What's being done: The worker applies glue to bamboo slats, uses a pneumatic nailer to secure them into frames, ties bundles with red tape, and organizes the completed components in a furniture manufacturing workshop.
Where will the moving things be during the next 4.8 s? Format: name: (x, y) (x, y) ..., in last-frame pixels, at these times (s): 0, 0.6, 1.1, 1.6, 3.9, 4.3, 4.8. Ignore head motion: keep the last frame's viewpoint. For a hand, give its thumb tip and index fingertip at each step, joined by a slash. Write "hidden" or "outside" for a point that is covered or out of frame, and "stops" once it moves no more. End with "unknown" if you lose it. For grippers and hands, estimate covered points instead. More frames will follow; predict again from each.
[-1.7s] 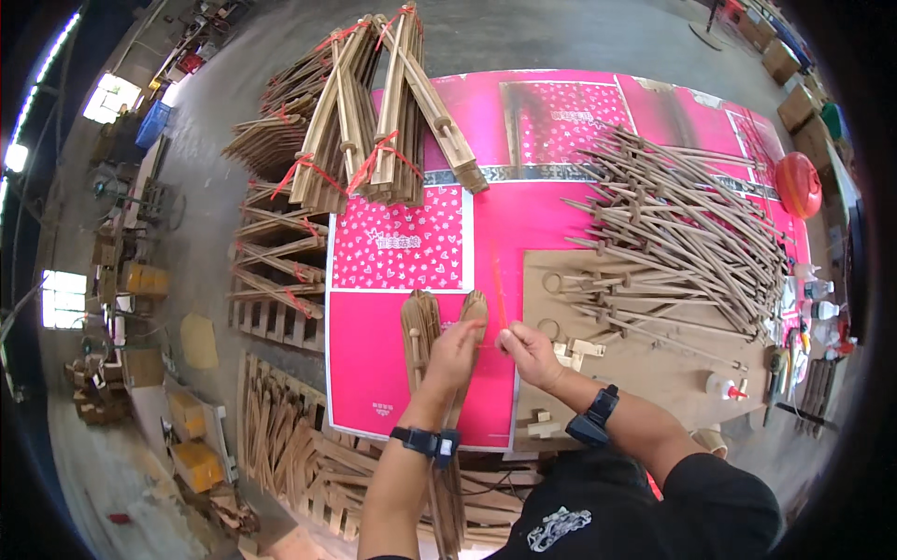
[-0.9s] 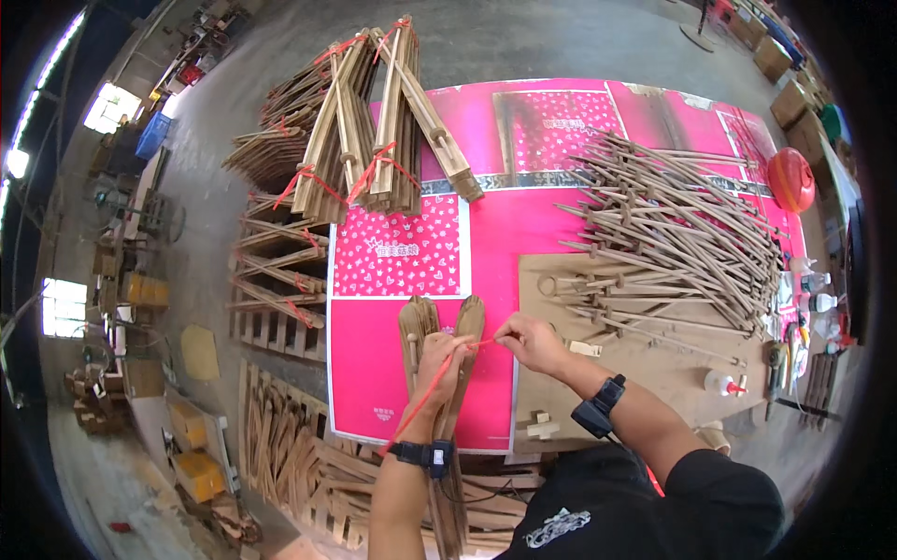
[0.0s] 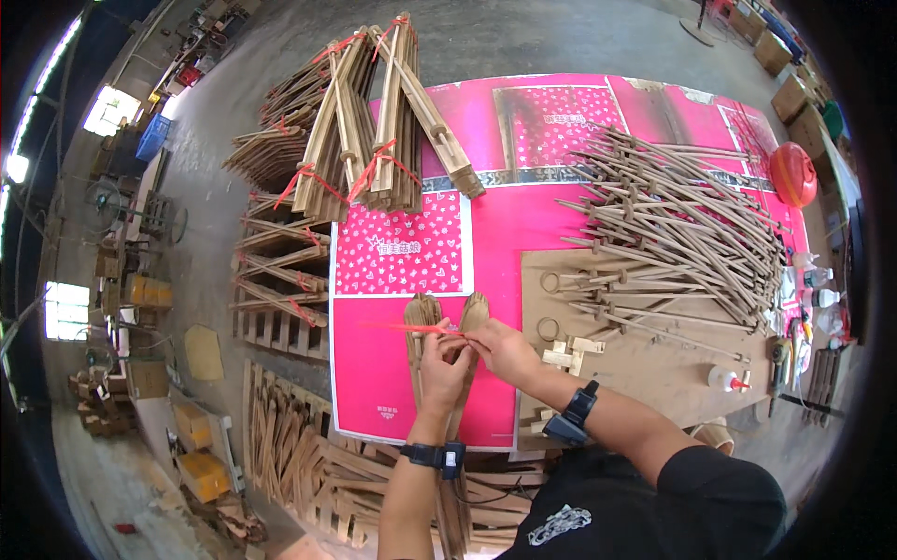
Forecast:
red plastic tie strip: (442, 332) (468, 332) (461, 335) (468, 339) (471, 346) (458, 349) (464, 335)
left hand: (471, 347)/(447, 321) (469, 350)/(461, 341) (470, 357)/(468, 349) (459, 364)/(454, 360) (461, 377)/(458, 370) (448, 450)/(403, 430) (441, 456)/(409, 437)
right hand: (474, 343)/(472, 336) (475, 344)/(475, 347) (475, 344)/(472, 350) (485, 335)/(485, 332) (484, 329)/(497, 330) (528, 343)/(530, 333) (564, 420)/(565, 411)

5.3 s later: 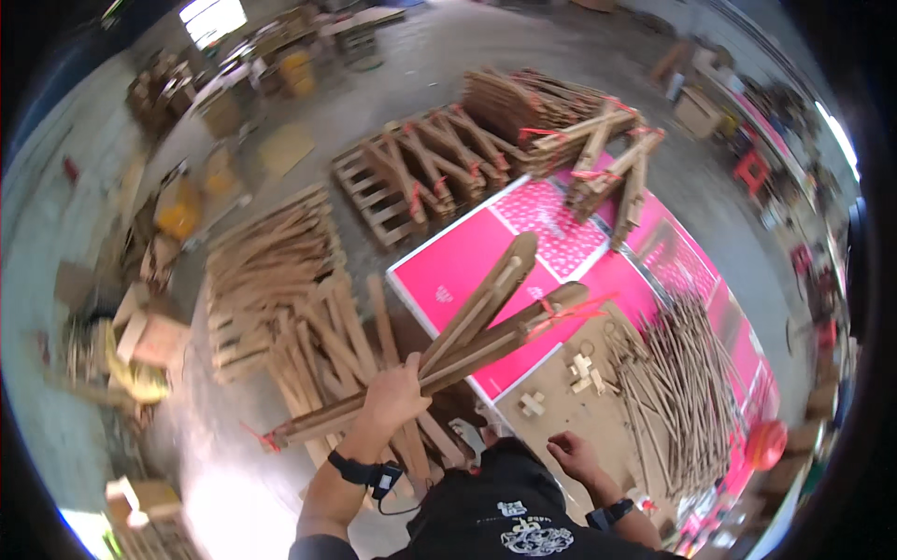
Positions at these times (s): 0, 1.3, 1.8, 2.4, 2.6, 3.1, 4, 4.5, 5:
bundle of crossed bamboo frames: (437, 367) outside outside (238, 556) (209, 532) (152, 443) (123, 325) (125, 286) (137, 235)
red plastic tie strip: (555, 312) (345, 525) (265, 533) (227, 509) (200, 490) (156, 405) (143, 297) (144, 260) (158, 212)
left hand: (425, 397)/(413, 357) outside outside outside outside/(212, 557) (156, 472)/(150, 465) (115, 345)/(115, 331) (116, 306)/(116, 295) (127, 252)/(129, 240)
right hand: (548, 447)/(551, 443) (447, 501)/(443, 493) (381, 540)/(384, 528) (289, 528)/(293, 520) (237, 506)/(241, 499) (203, 454)/(211, 449) (161, 347)/(168, 345) (155, 305)/(163, 305) (167, 265)/(173, 269)

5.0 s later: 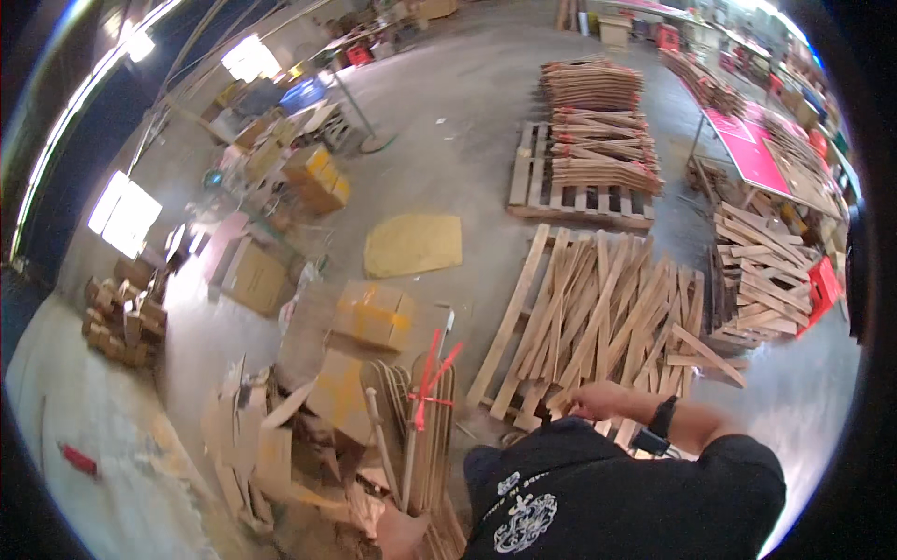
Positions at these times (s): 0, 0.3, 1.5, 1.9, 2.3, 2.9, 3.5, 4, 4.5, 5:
bundle of crossed bamboo frames: (416, 469) (393, 382) (453, 181) (453, 123) (456, 102) (467, 72) (490, 53) (510, 42) (531, 19) (576, 15)
red plastic tie strip: (423, 393) (423, 321) (503, 169) (490, 117) (490, 98) (498, 76) (513, 54) (532, 44) (562, 18) (603, 11)
left hand: (435, 511)/(386, 497) (397, 431)/(359, 413) (426, 196)/(423, 188) (430, 155)/(431, 147) (435, 118)/(436, 114) (451, 76)/(457, 72) (468, 55)/(475, 55) (487, 42)/(495, 44) (521, 18)/(526, 20) (566, 13)/(572, 13)
right hand: (571, 417)/(577, 411) (560, 410)/(565, 403) (462, 158)/(464, 157) (437, 109)/(439, 106) (443, 101)/(444, 91) (461, 74)/(461, 67) (479, 52)/(479, 47) (501, 40)/(503, 36) (517, 15)/(526, 13) (559, 14)/(575, 22)

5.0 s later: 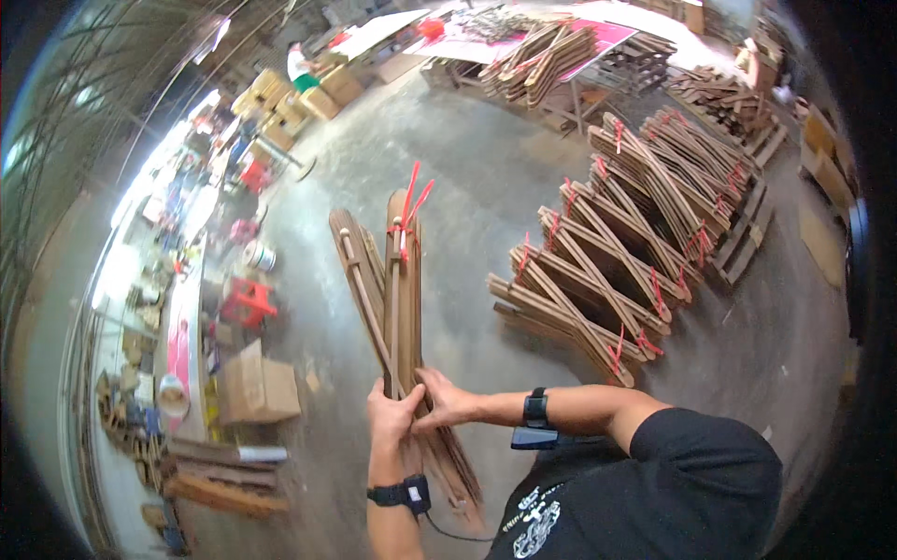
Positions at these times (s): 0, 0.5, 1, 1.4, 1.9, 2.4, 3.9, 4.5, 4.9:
bundle of crossed bamboo frames: (401, 357) (373, 205) (428, 173) (443, 146) (505, 58) (582, 57) (585, 205) (621, 221) (620, 213)
red plastic tie strip: (404, 225) (342, 106) (337, 116) (388, 77) hidden hidden (627, 275) (685, 281) (685, 278)
left hand: (423, 387)/(397, 379) (395, 238)/(382, 231) (426, 196)/(433, 187) (433, 180)/(446, 166) (449, 173)/(457, 168) (474, 140)/(481, 140) (529, 156)/(554, 160) (565, 177)/(584, 180) (572, 176)/(589, 176)
right hand: (413, 428)/(420, 370) (385, 262)/(397, 224) (425, 196)/(431, 171) (437, 170)/(452, 147) (472, 79)/(496, 55) (542, 69)/(586, 45) (576, 225)/(577, 221) (625, 236)/(621, 233) (628, 234)/(626, 234)

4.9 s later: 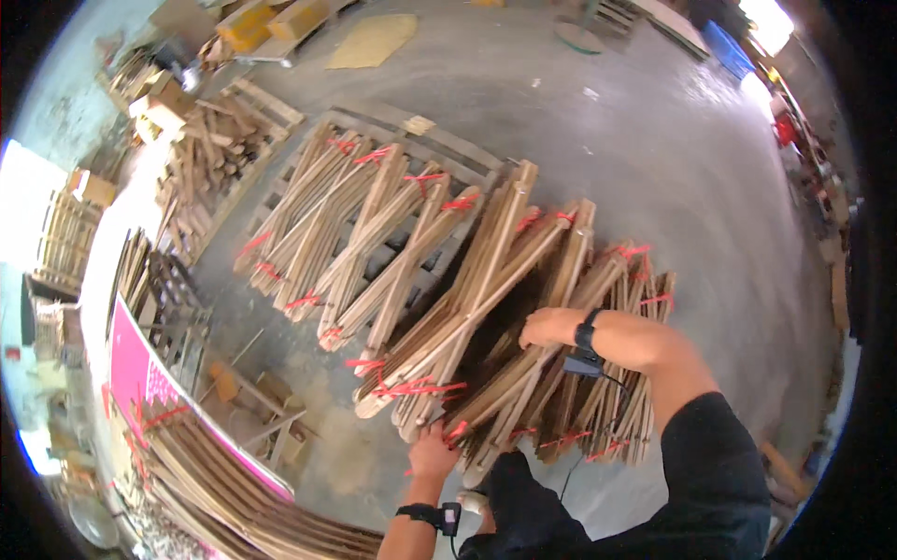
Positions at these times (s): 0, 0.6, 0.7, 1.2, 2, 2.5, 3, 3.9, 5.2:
red plastic tie strip: (626, 252) (627, 255) (627, 255) (635, 270) stops
bundle of crossed bamboo frames: (245, 497) (245, 497) (245, 497) (245, 497) (270, 501) (316, 554) outside (661, 436) (653, 406)
bundle of crossed bamboo frames: (203, 529) (203, 529) (203, 529) (203, 529) (245, 528) (256, 555) (443, 542) (622, 393) (617, 372)
left hand: (458, 449)/(438, 421) (463, 459)/(437, 430) (457, 472)/(430, 444) outside (276, 523)/(245, 509) (277, 552)/(237, 532) (465, 558)/(439, 530) (601, 410)/(593, 380) (585, 395)/(573, 364)
right hand: (535, 343)/(523, 345) (559, 328)/(547, 322) (563, 328)/(546, 318) (493, 417)/(469, 391) (286, 516)/(281, 482) outside/(332, 524) outside/(592, 531) (620, 450)/(637, 439) (611, 426)/(629, 420)

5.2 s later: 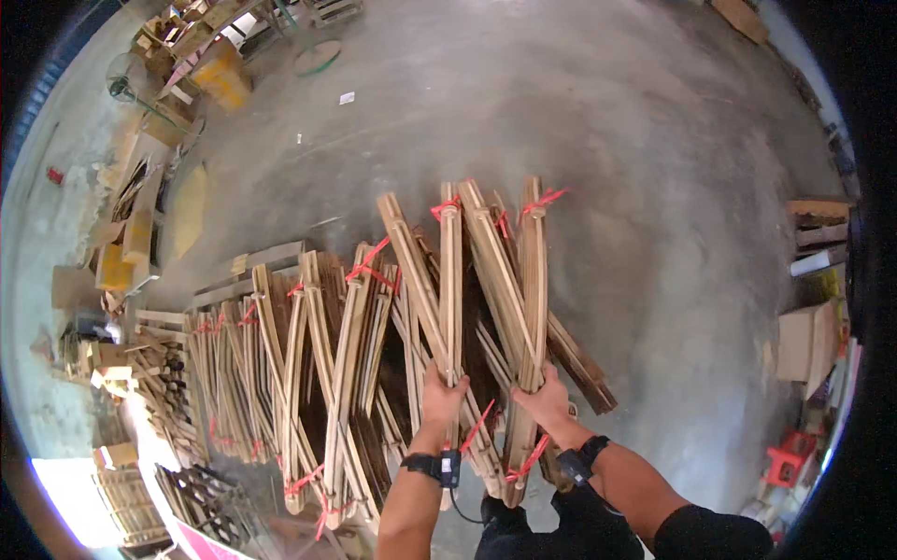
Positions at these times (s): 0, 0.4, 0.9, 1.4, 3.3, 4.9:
left hand: (467, 378)/(440, 358) (469, 379)/(432, 362) (426, 407)/(404, 398) (423, 516)/(410, 505) (635, 264)/(625, 273) (424, 157)/(429, 167)
right hand: (518, 389)/(547, 363) (517, 393)/(546, 362) (536, 390)/(565, 359) (622, 432)/(633, 414) (746, 322)/(743, 326) (463, 56)/(470, 59)

